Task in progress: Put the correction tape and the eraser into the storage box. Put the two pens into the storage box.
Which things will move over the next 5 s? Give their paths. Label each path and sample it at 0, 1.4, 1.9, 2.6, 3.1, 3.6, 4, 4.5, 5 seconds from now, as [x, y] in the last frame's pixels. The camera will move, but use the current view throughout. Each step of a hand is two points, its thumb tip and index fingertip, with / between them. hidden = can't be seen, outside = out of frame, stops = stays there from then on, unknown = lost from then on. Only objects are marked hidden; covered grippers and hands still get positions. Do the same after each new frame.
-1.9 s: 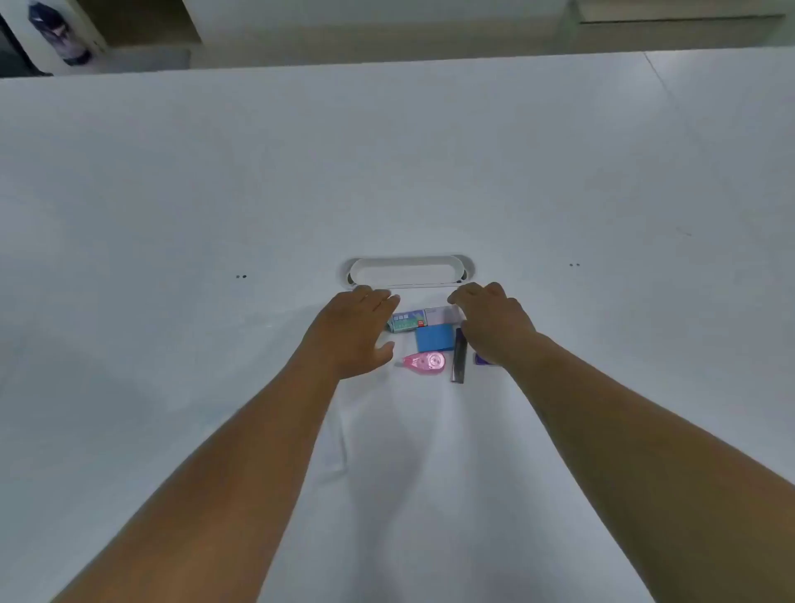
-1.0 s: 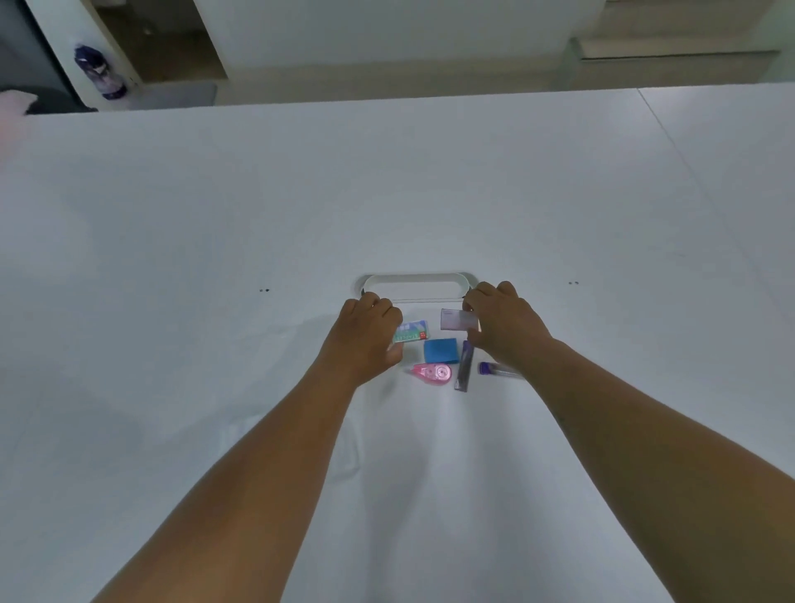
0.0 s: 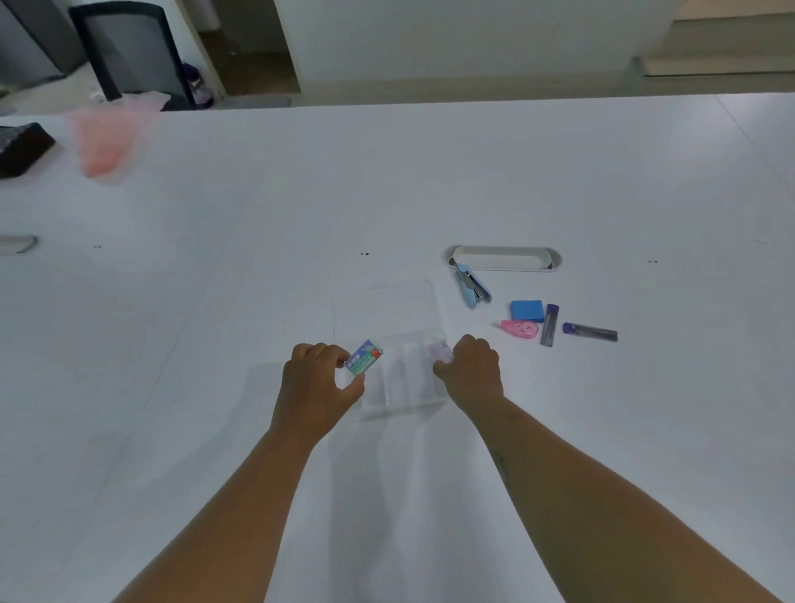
green and blue small packet: [363, 357] hidden [439, 370] stops
slim tube with purple cap: [549, 324] [549, 324] [549, 324] [564, 325] [464, 342] [326, 377] [370, 371] [417, 365] [419, 364]
slim tube with purple cap: [590, 332] [589, 329] [588, 332] [633, 334] [538, 348] [417, 358] [415, 366] hidden hidden
left hand: [361, 374]/[350, 360] [510, 352]/[485, 326] [557, 352]/[537, 332] [557, 335]/[546, 333] [462, 355]/[449, 350] [326, 390]/[315, 387] [370, 383]/[362, 381] [435, 368]/[399, 366] [497, 352]/[471, 322]
right hand: [440, 360]/[458, 356] [593, 342]/[594, 330] [609, 339]/[606, 328] [648, 350]/[654, 350] [545, 364]/[556, 364] [417, 371]/[431, 371] [449, 362]/[466, 363] [505, 347]/[520, 342] [536, 330]/[535, 309]

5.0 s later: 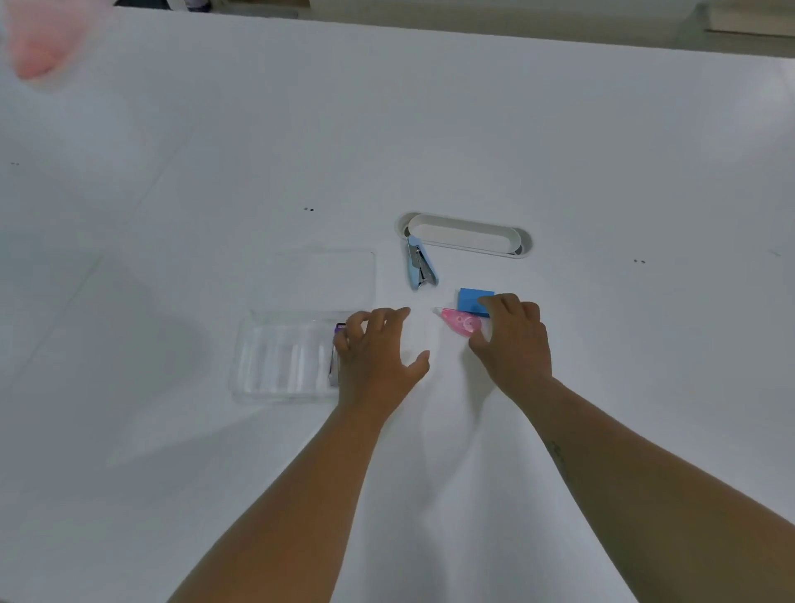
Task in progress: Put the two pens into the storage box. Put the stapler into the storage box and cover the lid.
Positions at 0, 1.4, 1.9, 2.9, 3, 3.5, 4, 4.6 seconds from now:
pink correction tape: [461, 322] [266, 356] [229, 366] [268, 352] [272, 350] [342, 396] stops
blue eraser block: [476, 301] [338, 347] [285, 346] [347, 384] stops
light blue stapler: [420, 264] [420, 264] [420, 264] [420, 264] [420, 264] [416, 258] [446, 294] [395, 356]
clear plastic storage box: [302, 344] [302, 344] [302, 344] [302, 344] [302, 344] [313, 344] [339, 342] [338, 355]
left hand: [425, 349]/[403, 309] [277, 367]/[258, 362] [240, 377]/[221, 372] [280, 345]/[248, 327] [285, 339]/[255, 309] [316, 330]/[297, 307] [351, 334]/[313, 331] [293, 349]/[288, 341]
right hand: [478, 328]/[484, 303] [346, 367]/[363, 339] [305, 373]/[316, 357] [384, 341]/[393, 323] [388, 327]/[396, 311] [402, 285]/[410, 259] [450, 318]/[444, 307] [389, 372]/[384, 355]

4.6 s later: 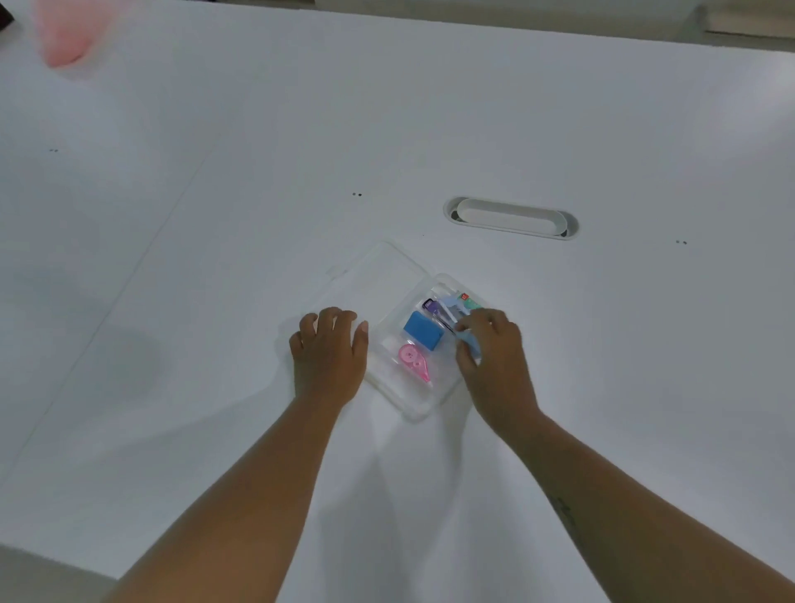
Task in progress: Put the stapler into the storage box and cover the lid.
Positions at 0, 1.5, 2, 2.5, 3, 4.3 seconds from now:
light blue stapler: [465, 331] [387, 372] stops
clear plastic storage box: [400, 333] [431, 365] [438, 367] [439, 367] [441, 378] [503, 274]
left hand: [360, 326]/[350, 321] [401, 302]/[423, 289] [381, 256]/[386, 268] [392, 241]/[404, 264] [401, 295]/[393, 313] [477, 293]/[472, 265]
right hand: [462, 345]/[457, 329] [444, 359]/[456, 317] [535, 295]/[525, 300] [538, 276]/[516, 283] [515, 301]/[508, 324] [534, 291]/[536, 261]

